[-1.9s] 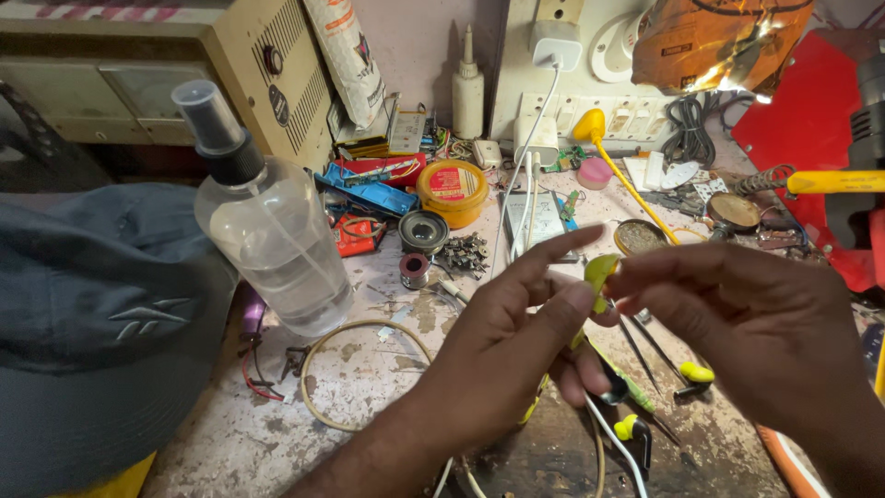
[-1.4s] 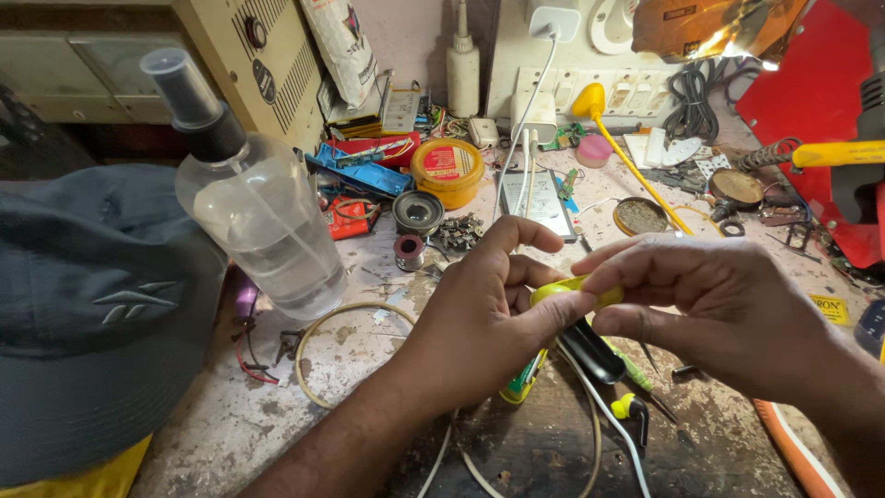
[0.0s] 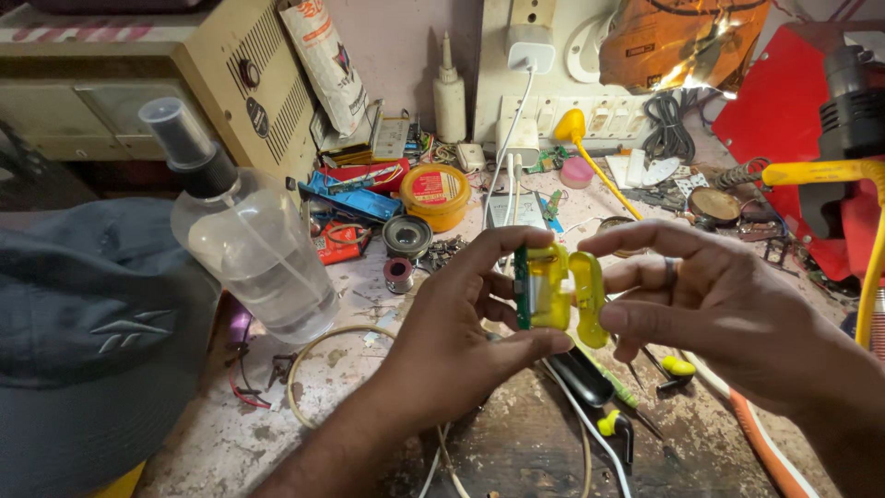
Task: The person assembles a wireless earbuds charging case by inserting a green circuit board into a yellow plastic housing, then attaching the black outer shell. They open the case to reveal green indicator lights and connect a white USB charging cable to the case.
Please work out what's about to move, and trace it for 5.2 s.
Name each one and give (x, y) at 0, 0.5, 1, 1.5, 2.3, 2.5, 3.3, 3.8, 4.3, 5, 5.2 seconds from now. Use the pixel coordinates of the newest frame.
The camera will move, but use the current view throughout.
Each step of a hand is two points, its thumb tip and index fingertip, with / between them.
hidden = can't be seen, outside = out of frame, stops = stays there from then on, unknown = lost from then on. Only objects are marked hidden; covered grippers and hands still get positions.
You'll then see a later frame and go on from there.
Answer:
yellow housing with green circuit board: (542, 288) (565, 290) (570, 292) (575, 303) (596, 308) (599, 305) (582, 299) (576, 291) (584, 294) stops
translucent yellow case lid: (588, 299) (608, 281) (617, 276) (637, 286) (646, 299) (646, 297) (629, 286) (624, 275) (641, 280) (645, 283) (649, 285)
left hand: (570, 347)/(549, 242) (591, 344)/(575, 240) (601, 333)/(581, 240) (610, 339)/(609, 254) (628, 355)/(614, 268) (622, 348)/(617, 262) (608, 330)/(604, 247) (602, 326)/(584, 234) (604, 326)/(602, 236) (600, 326)/(602, 238) (600, 324)/(602, 243)
right hand: (613, 317)/(591, 259) (629, 306)/(608, 242) (634, 313)/(619, 243) (651, 319)/(635, 246) (653, 336)/(618, 250) (656, 321)/(620, 265) (638, 323)/(620, 258) (636, 313)/(616, 244) (647, 318)/(629, 249) (643, 319)/(628, 260) (644, 321)/(629, 258)

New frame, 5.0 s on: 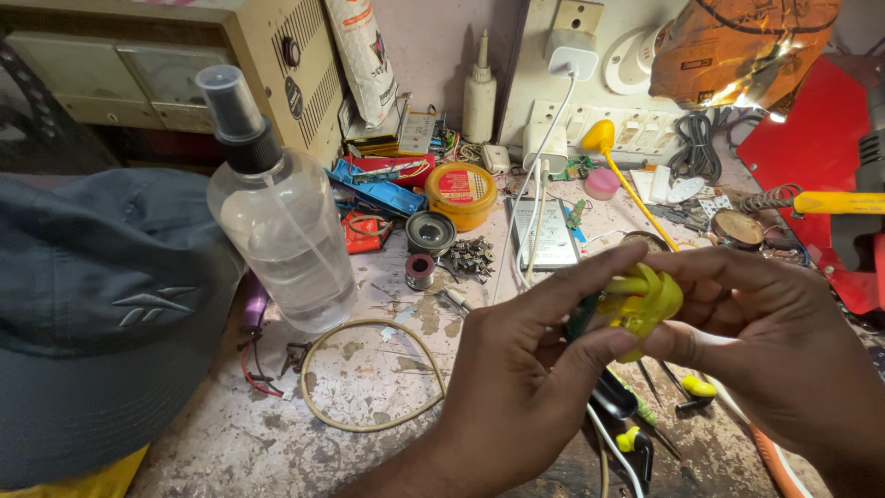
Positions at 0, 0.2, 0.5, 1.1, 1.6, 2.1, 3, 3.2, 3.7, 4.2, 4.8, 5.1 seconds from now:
yellow housing with green circuit board: (611, 306) (614, 307) (616, 312) (608, 313) (604, 310) (596, 306) (591, 304) (593, 304) (586, 306) (588, 303) (608, 302) (616, 307)
translucent yellow case lid: (666, 300) (671, 302) (674, 304) (668, 305) (665, 303) (648, 300) (624, 309) (627, 307) (628, 311) (624, 308) (639, 294) (646, 294)
left hand: (625, 339)/(633, 250) (625, 338)/(633, 256) (627, 341)/(629, 275) (621, 338)/(625, 280) (614, 332)/(621, 281) (608, 335)/(613, 282) (594, 333)/(595, 272) (594, 335)/(600, 275) (592, 329)/(596, 274) (590, 328)/(593, 274) (619, 348)/(613, 257) (638, 363)/(620, 264)
right hand: (657, 336)/(646, 275) (658, 338)/(647, 274) (659, 341)/(644, 273) (649, 343)/(633, 270) (644, 345)/(632, 270) (640, 340)/(625, 267) (633, 340)/(616, 274) (631, 340)/(619, 279) (623, 338)/(621, 277) (630, 333)/(613, 279) (657, 321)/(635, 255) (655, 332)/(638, 244)

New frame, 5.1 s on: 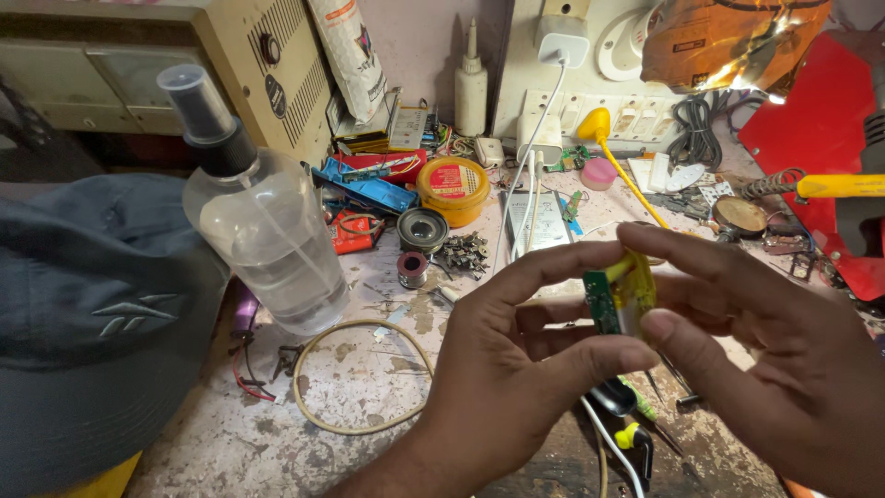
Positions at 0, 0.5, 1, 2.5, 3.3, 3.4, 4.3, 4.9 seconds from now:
yellow housing with green circuit board: (614, 300) (611, 312) (607, 312) (580, 277) (570, 271) (568, 272) (585, 282) (596, 281)
translucent yellow case lid: (644, 286) (637, 287) (630, 285) (609, 278) (615, 274) (613, 274) (614, 282) (631, 276)
left hand: (635, 358)/(616, 256) (641, 368)/(617, 273) (630, 369)/(611, 279) (579, 305)/(573, 230) (568, 302)/(562, 236) (566, 305)/(561, 239) (581, 317)/(577, 243) (594, 318)/(594, 243)
right hand: (655, 325)/(635, 235) (653, 339)/(659, 297) (648, 370)/(652, 330) (642, 313)/(632, 259) (641, 306)/(640, 231) (639, 301)/(639, 239) (633, 305)/(615, 248) (644, 310)/(623, 239)

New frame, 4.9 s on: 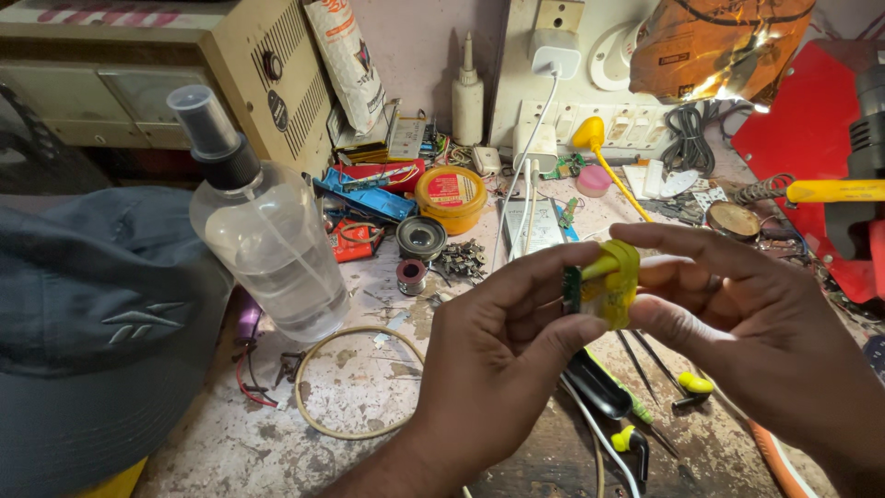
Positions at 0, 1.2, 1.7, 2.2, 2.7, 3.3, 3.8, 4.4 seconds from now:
yellow housing with green circuit board: (592, 286) (593, 283) (584, 291) (566, 310) (565, 306) (576, 322) (571, 334) (573, 334)
translucent yellow case lid: (626, 281) (626, 283) (612, 291) (593, 305) (595, 299) (600, 295) hidden hidden
dark metal tweezers: (643, 356) (643, 356) (643, 356) (643, 356) (643, 356) (756, 306) (747, 360) (741, 402)
left hand: (590, 323)/(588, 249) (595, 322)/(580, 246) (601, 326)/(584, 245) (618, 369)/(575, 257) (603, 358)/(577, 257) (605, 347)/(590, 255) (598, 354)/(596, 277) (591, 354)/(590, 280)
right hand: (640, 315)/(619, 244) (654, 293)/(635, 246) (638, 303)/(623, 255) (636, 345)/(664, 328) (644, 327)/(636, 288) (762, 288)/(803, 254) (671, 348)/(707, 327) (663, 360)/(654, 314)

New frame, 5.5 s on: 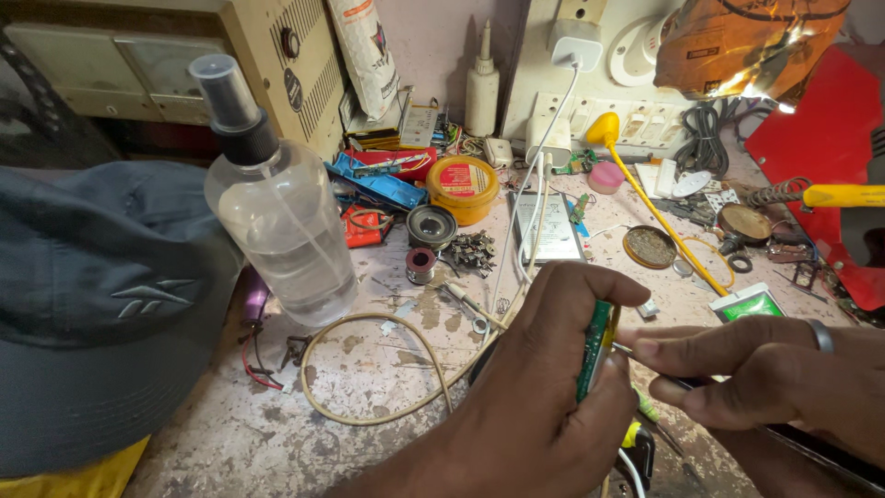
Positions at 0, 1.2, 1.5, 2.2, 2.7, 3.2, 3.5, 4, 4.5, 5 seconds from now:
yellow housing with green circuit board: (596, 346) (589, 343) (591, 348) (597, 350) (599, 354) (585, 338) (566, 333) (562, 327) (561, 308) (586, 311)
translucent yellow case lid: hidden hidden hidden hidden hidden hidden hidden (599, 317) (592, 314) (621, 327)
dark metal tweezers: (761, 422) (739, 426) (716, 440) (719, 442) (722, 436) (725, 421) (733, 403) (731, 387) (820, 360) (711, 370)
left hand: (612, 368)/(623, 297) (608, 353)/(622, 287) (609, 355)/(627, 293) (604, 364)/(623, 297) (599, 378)/(616, 303) (597, 345)/(612, 284) (604, 355)/(613, 281) (593, 380)/(600, 289) (559, 352)/(593, 230) (589, 335)/(613, 242)
right hand: (680, 386)/(656, 356) (655, 373)/(635, 327) (711, 416)/(670, 375) (672, 397)/(661, 382) (642, 388)/(683, 409) (633, 392)/(670, 394) (653, 378)/(721, 376) (660, 378)/(717, 355) (749, 278)/(702, 246) (608, 397)/(627, 265)

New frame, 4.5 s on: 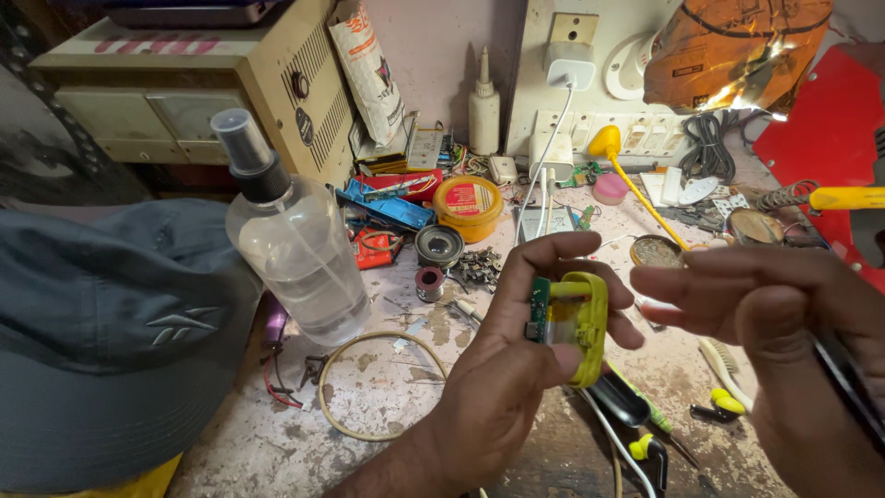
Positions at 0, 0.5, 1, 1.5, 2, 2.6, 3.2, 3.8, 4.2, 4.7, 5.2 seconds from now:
yellow housing with green circuit board: (567, 321) (594, 323) (600, 317) (609, 314) (627, 314) (611, 321) (608, 319) (615, 305) (607, 299) (595, 303) (594, 296)
translucent yellow case lid: (597, 326) (628, 339) (635, 325) (643, 309) (662, 308) (643, 325) (640, 321) (649, 302) (638, 297) (643, 295) (640, 287)
dark metal tweezers: (834, 367) (724, 379) (731, 374) (740, 365) (774, 367) (748, 377) (744, 368) (759, 382) (782, 353) (798, 354) (818, 331)
left hand: (566, 365)/(596, 243) (595, 348)/(616, 254) (605, 350)/(610, 265) (642, 363)/(622, 247) (655, 389)/(629, 239) (616, 346)/(609, 267) (615, 341)/(605, 268) (627, 360)/(603, 244) (612, 360)/(600, 245) (613, 352)/(597, 247) (612, 341)/(589, 245)
right hand: (756, 284)/(708, 254) (621, 409)/(631, 276) (639, 388)/(633, 267) (648, 372)/(646, 255) (670, 373)/(657, 249) (658, 376)/(644, 257) (658, 373)/(642, 263) (651, 377)/(648, 254) (660, 320)/(627, 257) (668, 321)/(671, 267) (691, 308)/(697, 272)

